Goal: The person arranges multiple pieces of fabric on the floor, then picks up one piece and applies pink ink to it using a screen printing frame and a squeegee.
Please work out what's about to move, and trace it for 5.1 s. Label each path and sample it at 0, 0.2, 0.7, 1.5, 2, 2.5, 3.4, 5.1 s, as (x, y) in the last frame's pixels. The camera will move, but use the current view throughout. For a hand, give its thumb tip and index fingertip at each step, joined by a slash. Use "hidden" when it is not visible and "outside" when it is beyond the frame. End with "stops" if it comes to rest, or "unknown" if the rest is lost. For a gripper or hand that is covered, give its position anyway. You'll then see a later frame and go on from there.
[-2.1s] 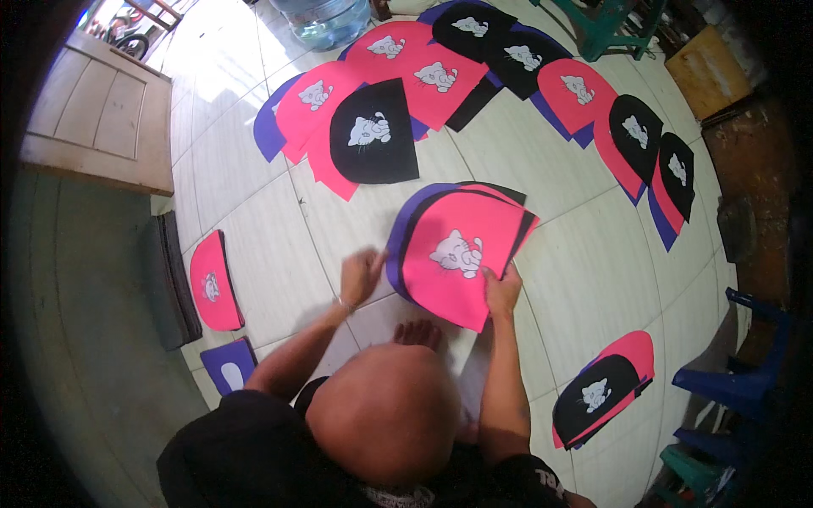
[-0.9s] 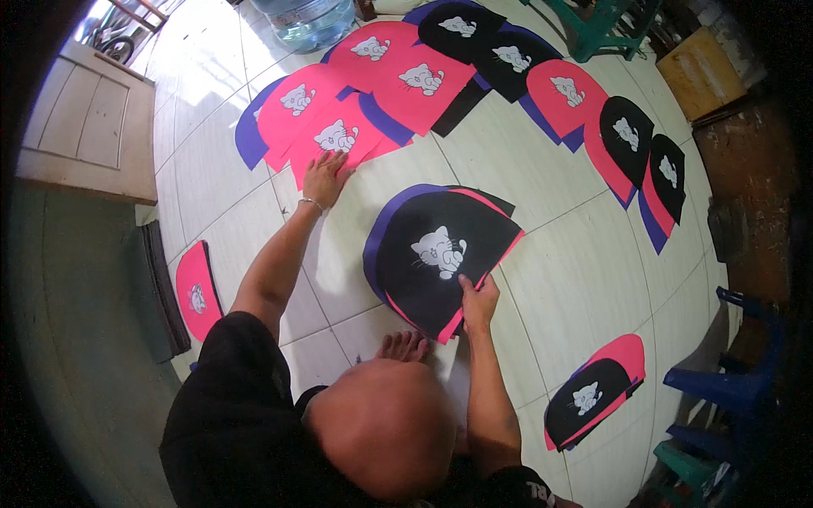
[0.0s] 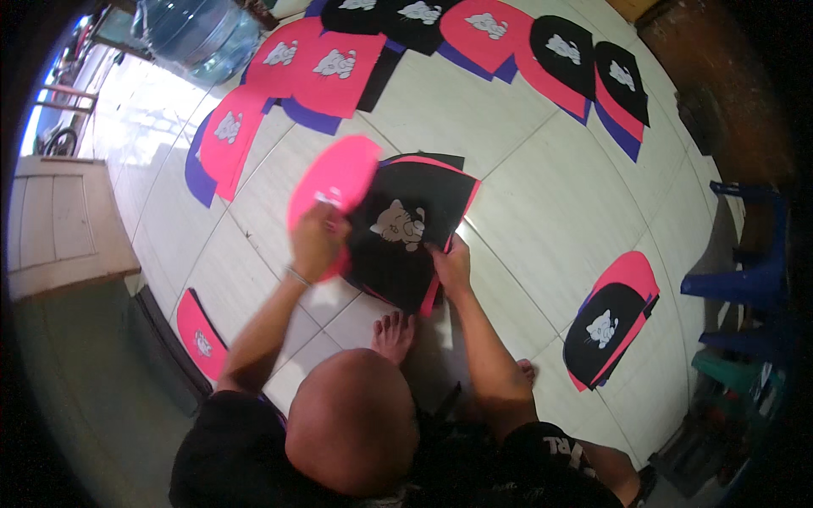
stack of cat-print fabric pieces: (406, 231) (391, 231) (393, 221) (444, 212) (417, 194) (424, 206) (414, 215) (606, 304)
pink cat-print fabric piece: (330, 197) (378, 243) (386, 218) (443, 206) hidden hidden hidden hidden
pink-topped bunch of fabric pieces: (334, 70) (334, 70) (334, 70) (329, 72) (410, 189) (416, 199) (414, 212) hidden
pink-topped bunch of fabric pieces: (226, 135) (226, 135) (226, 135) (226, 135) (226, 135) (225, 137) (365, 176) (615, 307)
left hand: (346, 224)/(337, 221) (413, 264)/(411, 248) (405, 261)/(412, 218) (349, 100)/(341, 87) (446, 263)/(440, 227) (242, 165)/(222, 156) (371, 215)/(364, 219) (376, 204)/(376, 198)
right hand: (428, 242)/(434, 232) (424, 236)/(419, 231) (416, 236)/(426, 223) (468, 219)/(477, 201) (442, 216)/(452, 200) (441, 225)/(456, 203) (434, 233)/(448, 215) (614, 338)/(622, 313)

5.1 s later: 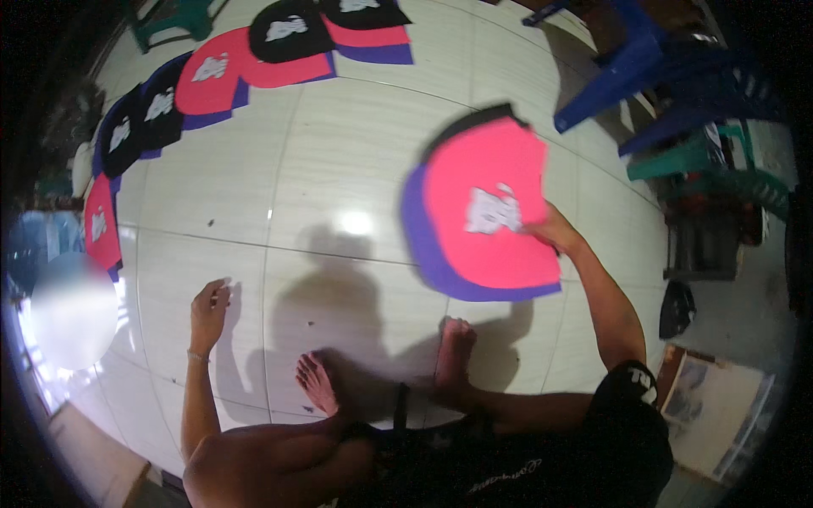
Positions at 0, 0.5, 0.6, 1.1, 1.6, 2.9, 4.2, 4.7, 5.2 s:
stack of cat-print fabric pieces: (486, 210) (492, 189) stops
stack of cat-print fabric pieces: (368, 19) (368, 19) (368, 19) (367, 21) (366, 31) (399, 56) (361, 93) (335, 89) (331, 91)
black and pink fabric pieces: (288, 36) (288, 36) (288, 36) (288, 36) (288, 36) (301, 51) (363, 99) (357, 97) hidden
pink and purple fabric pieces: (212, 74) (212, 74) (212, 74) (212, 74) (212, 74) (212, 74) (220, 71) (304, 76) (326, 88)
left hand: (225, 288)/(225, 281) (198, 228)/(196, 216) (194, 231)/(196, 228) (123, 324)/(122, 346) (68, 259)/(66, 285) (335, 110)/(329, 79) (248, 94)/(229, 88) (329, 104)/(320, 103) (195, 121)/(176, 120)
right hand: (517, 234)/(510, 206) (552, 117)/(556, 101) (546, 66)/(548, 51) (395, 34)/(422, 31) (380, 59)/(414, 49) (424, 81)/(425, 87) (386, 122)/(388, 118) (379, 92)/(368, 107) (356, 116)/(359, 104)

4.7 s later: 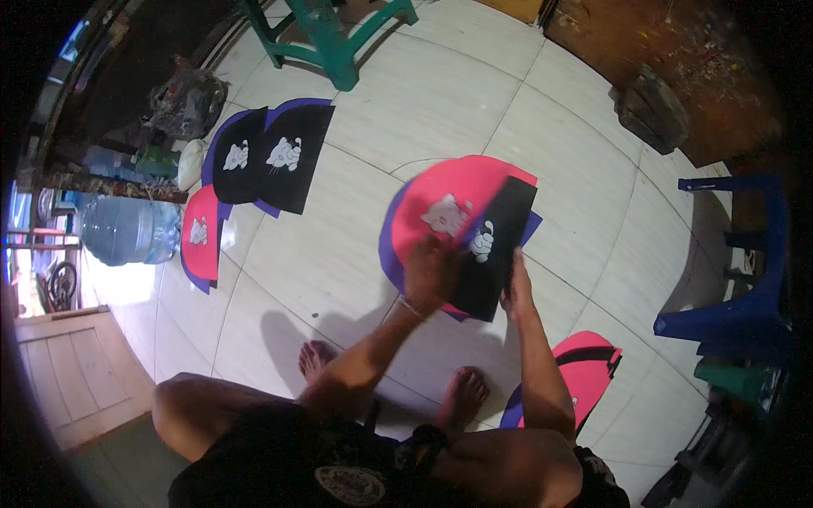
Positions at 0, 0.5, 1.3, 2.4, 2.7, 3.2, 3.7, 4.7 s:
stack of cat-print fabric pieces: (470, 239) (468, 236) (390, 202) (364, 212) (378, 224) (369, 219) (358, 225) (351, 220)
pink and purple fabric pieces: (442, 218) (462, 230) (375, 200) hidden hidden hidden hidden hidden
black cat-print fabric piece: (287, 155) (296, 147) (300, 155) (357, 209) (368, 223) (366, 224) hidden hidden
purple cat-print fabric piece: (299, 103) (299, 103) (299, 103) (299, 103) (293, 149) (318, 195) (351, 234) (339, 229)
left hand: (459, 252)/(451, 243) (318, 184)/(298, 172) (279, 161)/(280, 170) (303, 201)/(295, 187) (315, 179)/(304, 167) (333, 230)/(331, 229) (270, 176)/(253, 161) (261, 181)/(257, 183)
right hand: (513, 251)/(496, 255) (481, 264)/(490, 248) (397, 187)/(404, 161) (389, 234)/(394, 223) (402, 247)/(404, 236) (391, 234)/(392, 231) (375, 242)/(384, 227) (368, 241)/(378, 225)

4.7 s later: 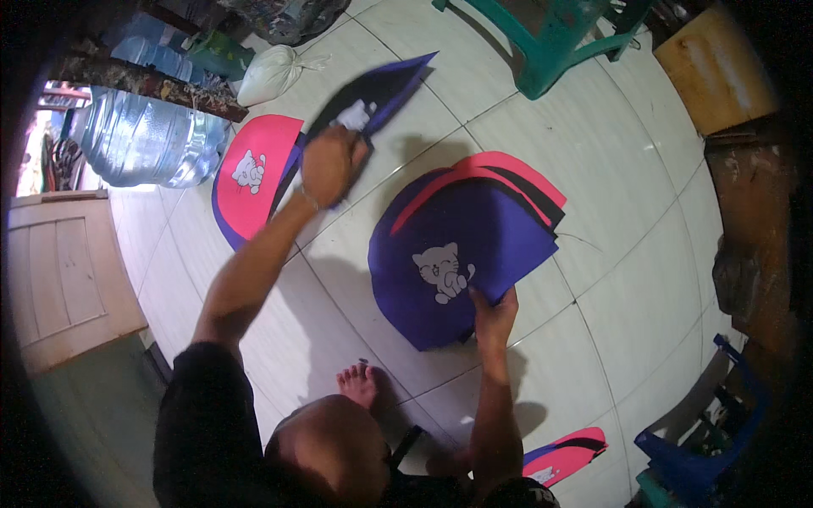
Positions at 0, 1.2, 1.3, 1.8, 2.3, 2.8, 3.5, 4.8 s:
stack of cat-print fabric pieces: (460, 250) (428, 275) (421, 276) (410, 272) (410, 288) (393, 305) (393, 279) (411, 290)
black and purple fabric pieces: (360, 114) (407, 302) (400, 306) hidden hidden hidden hidden hidden
pink-topped bunch of fabric pieces: (250, 174) (277, 186) (334, 212) (402, 261) hidden hidden hidden hidden
left hand: (364, 151)/(354, 148) (294, 204)/(291, 207) (346, 238)/(343, 239) (340, 255)/(318, 242) (352, 303)/(362, 288) (339, 293)/(354, 273) (349, 279)/(349, 233) (382, 288)/(385, 262)
right hand: (473, 287)/(490, 271) (443, 308)/(464, 283) (441, 308)/(458, 286) (426, 302)/(444, 282) (427, 323)/(439, 296) (462, 264)/(468, 224) (444, 296)/(458, 272) (456, 303)/(447, 273)

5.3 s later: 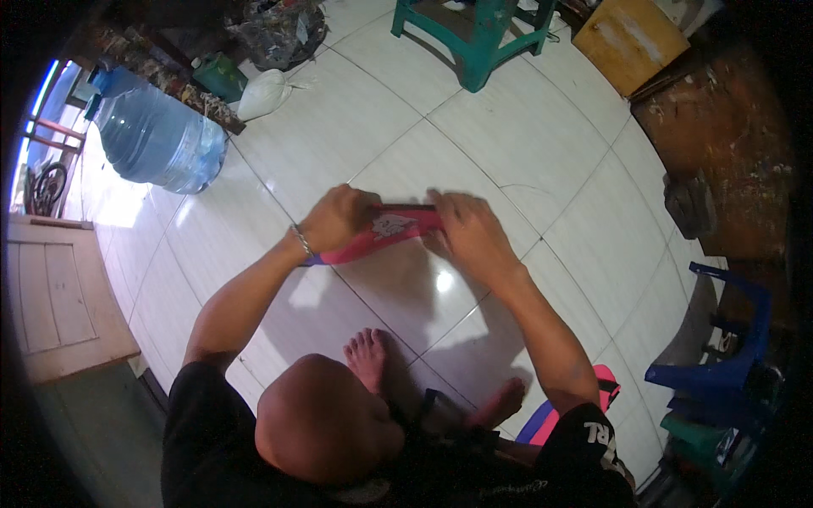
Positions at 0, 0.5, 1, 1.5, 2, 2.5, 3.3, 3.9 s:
stack of cat-print fabric pieces: (391, 229) (380, 243) (370, 195) (389, 170) (397, 238) (425, 223) (405, 213) (400, 215)
left hand: (369, 220)/(377, 207) (344, 252)/(354, 250) (376, 239)/(381, 231) (409, 245)/(380, 195) (426, 257)/(380, 202) (399, 257)/(343, 198) (370, 219)/(365, 207) (359, 225)/(354, 222)
right hand: (441, 223)/(441, 194) (417, 270)/(415, 267) (390, 287)/(397, 260) (402, 250)/(413, 206) (378, 199)/(417, 118) (460, 207)/(465, 199) (463, 231)/(462, 215) (455, 226)/(459, 217)

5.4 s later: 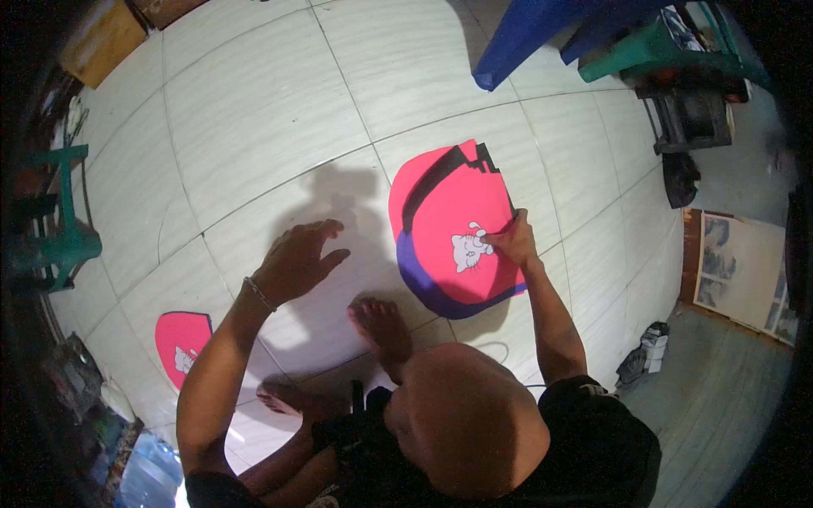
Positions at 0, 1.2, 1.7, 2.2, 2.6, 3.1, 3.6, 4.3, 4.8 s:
stack of cat-print fabric pieces: (457, 231) (289, 206) (278, 186) (282, 193) (277, 194) (283, 212) (251, 187) (273, 226) (233, 282)
left hand: (346, 254)/(338, 229) (266, 168)/(257, 161) (253, 180)/(250, 166) (240, 193)/(236, 189) (238, 181)/(238, 170) (256, 247)/(264, 265) (304, 221)/(295, 209) (256, 219)/(265, 187) (328, 224)/(248, 197)
right hand: (484, 239)/(509, 217) (364, 158)/(358, 139) (387, 148)/(378, 130) (392, 153)/(390, 143) (390, 160)/(379, 147) (356, 232)/(350, 227) (320, 267)/(314, 236) (318, 226)/(297, 180) (218, 225)/(213, 105)

